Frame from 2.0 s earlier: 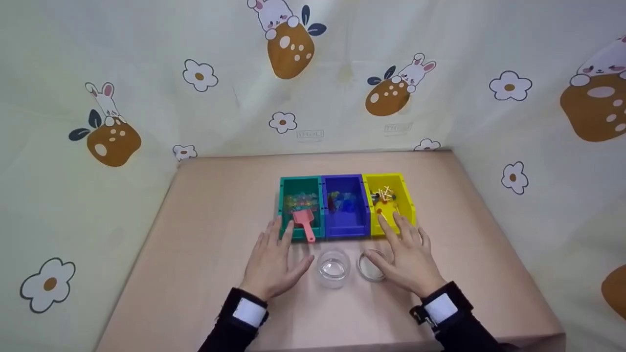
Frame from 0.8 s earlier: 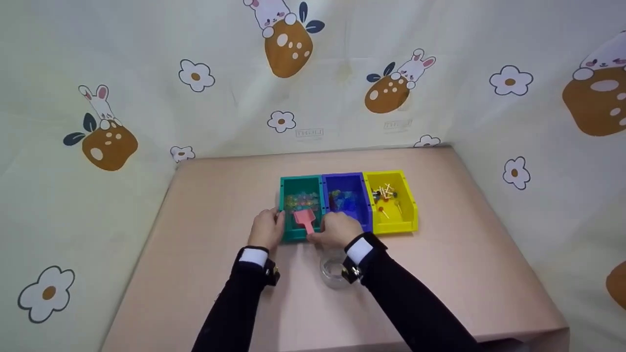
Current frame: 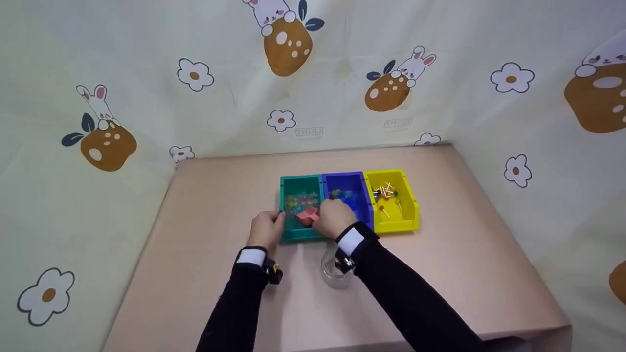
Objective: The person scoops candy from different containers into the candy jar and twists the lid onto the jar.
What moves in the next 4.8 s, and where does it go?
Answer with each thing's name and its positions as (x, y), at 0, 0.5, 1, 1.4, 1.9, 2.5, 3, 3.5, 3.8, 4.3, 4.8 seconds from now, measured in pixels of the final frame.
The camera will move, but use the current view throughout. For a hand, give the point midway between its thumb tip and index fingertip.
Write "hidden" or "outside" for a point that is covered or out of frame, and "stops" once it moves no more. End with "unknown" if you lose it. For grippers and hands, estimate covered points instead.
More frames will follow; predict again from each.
pink plastic scoop: (308, 216) (302, 212) (296, 204) (292, 202) (294, 199) (304, 195) (310, 193) (321, 193) (330, 194) (341, 202) (354, 216)
bunch of small orange and pastel candies: hidden hidden (294, 197) (292, 196) (294, 193) (298, 187) (305, 192) (316, 192) (325, 193) (334, 202) (348, 217)
left hand: (277, 221) (278, 222) (278, 221) (277, 222) (277, 222) (279, 222) (280, 222) (274, 215) (293, 230) (330, 263) (336, 265)
right hand: (316, 225) (308, 220) (301, 209) (296, 211) (301, 207) (313, 211) (322, 217) (336, 213) (349, 209) (365, 213) (379, 224)

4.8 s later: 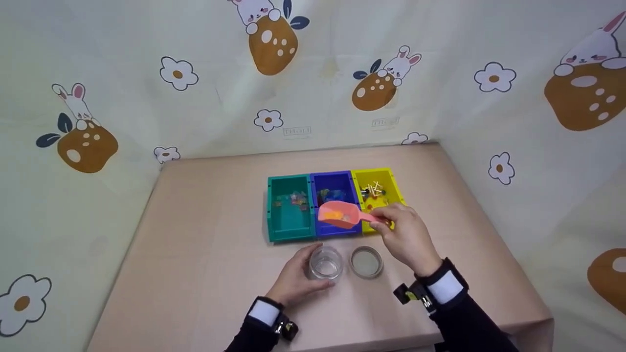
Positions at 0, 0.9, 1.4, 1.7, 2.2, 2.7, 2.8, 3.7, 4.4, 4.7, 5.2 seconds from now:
pink plastic scoop: (341, 215) (346, 246) (345, 243) (344, 245) (340, 244) (338, 217) (339, 210) (350, 200) (345, 216) (342, 209) (332, 202)
bunch of small orange and pastel candies: (335, 216) (338, 253) (326, 268) stops
left hand: (324, 265) (324, 265) (324, 265) (323, 264) (314, 253) (290, 226) (284, 222) (266, 210) stops
right hand: (366, 223) (359, 239) (360, 235) (360, 236) (363, 234) (366, 223) (367, 222) (366, 211) (348, 213) (347, 213) (339, 215)

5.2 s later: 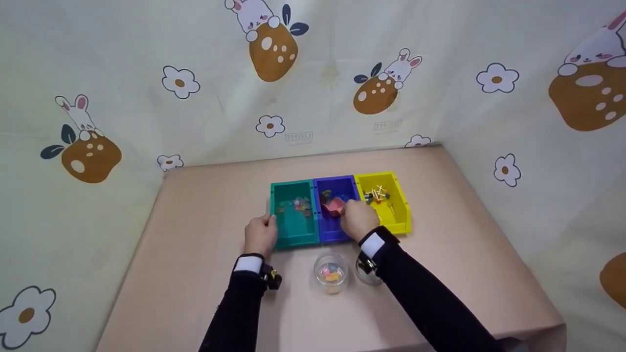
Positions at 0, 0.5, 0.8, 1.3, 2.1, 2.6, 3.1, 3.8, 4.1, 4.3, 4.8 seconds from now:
pink plastic scoop: (335, 207) (329, 203) (328, 202) (330, 197) (339, 191) (344, 191) (355, 188) (358, 192) (360, 203) (361, 212) (356, 239)
bunch of translucent red and green candies: hidden (327, 196) (327, 196) (328, 192) (335, 185) (339, 187) (348, 183) (351, 187) (351, 198) (352, 208) (347, 238)
left hand: (269, 216) (269, 216) (271, 218) (272, 218) (268, 216) (263, 216) (268, 220) (314, 261) (325, 270) stops
right hand: (342, 220) (335, 213) (336, 212) (336, 213) (350, 214) (355, 213) (368, 208) (380, 208) (383, 217) (385, 225) (380, 245)

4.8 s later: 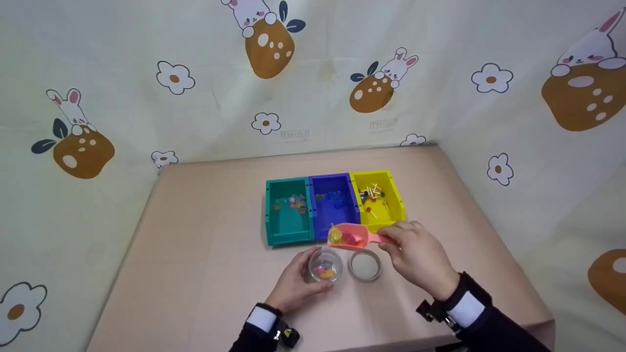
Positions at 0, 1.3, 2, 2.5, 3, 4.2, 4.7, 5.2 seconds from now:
pink plastic scoop: (351, 237) (345, 251) (349, 254) (351, 245) (356, 222) (389, 211) (378, 211) (369, 198)
bunch of translucent red and green candies: (342, 236) (325, 266) stops
left hand: (323, 268) (322, 269) (322, 268) (313, 248) (271, 214) (263, 214) stops
right hand: (375, 242) (356, 244) (361, 248) (366, 241) (376, 222) (398, 208) (390, 218) (376, 209)

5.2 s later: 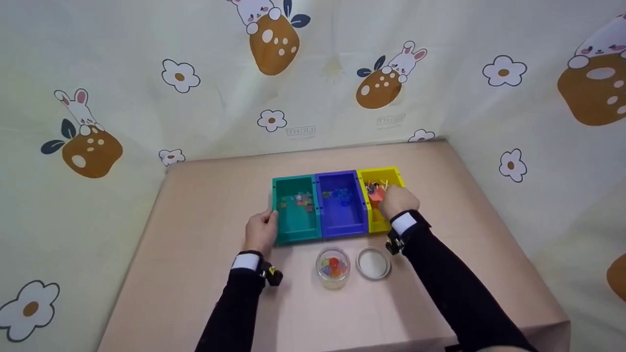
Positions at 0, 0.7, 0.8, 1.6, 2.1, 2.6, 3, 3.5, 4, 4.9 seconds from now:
pink plastic scoop: (377, 196) (377, 193) (376, 191) (379, 188) (382, 183) (387, 184) (391, 185) (396, 181) (398, 177) (372, 200)
bunch of small lollipops: (374, 188) (372, 186) (372, 184) (377, 188) (381, 184) (386, 183) (390, 184) (395, 181) (398, 177) (372, 201)
left hand: (270, 212) (270, 212) (271, 212) (271, 213) (271, 212) (270, 212) (267, 212) (268, 215) (303, 245) (331, 267)
right hand: (384, 207) (383, 207) (384, 207) (387, 206) (389, 207) (393, 202) (401, 200) (408, 196) (413, 191) (393, 209)

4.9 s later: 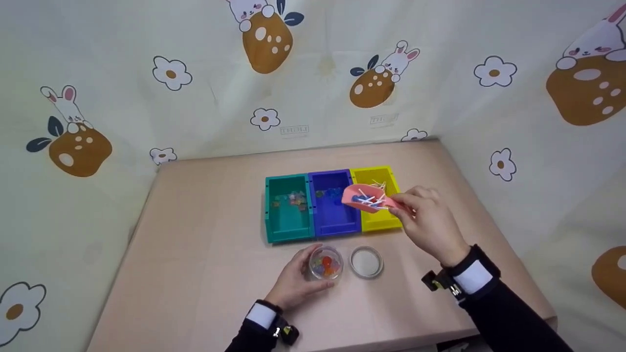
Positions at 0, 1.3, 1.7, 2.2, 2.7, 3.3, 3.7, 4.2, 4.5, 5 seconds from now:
pink plastic scoop: (366, 198) (345, 244) (343, 246) (341, 240) (331, 226) (312, 220) (296, 219) (288, 211) (283, 207) (276, 200)
bunch of small lollipops: (366, 199) (324, 263) (324, 263) (324, 263) (324, 263) (324, 263) (324, 263) hidden hidden hidden
left hand: (324, 266) (323, 265) (323, 265) (310, 251) (269, 216) (261, 209) (263, 211) (266, 213) (267, 214) (265, 219)
right hand: (386, 208) (355, 242) (353, 244) (351, 238) (344, 226) (316, 215) (299, 216) (287, 213) (286, 203) (280, 205)

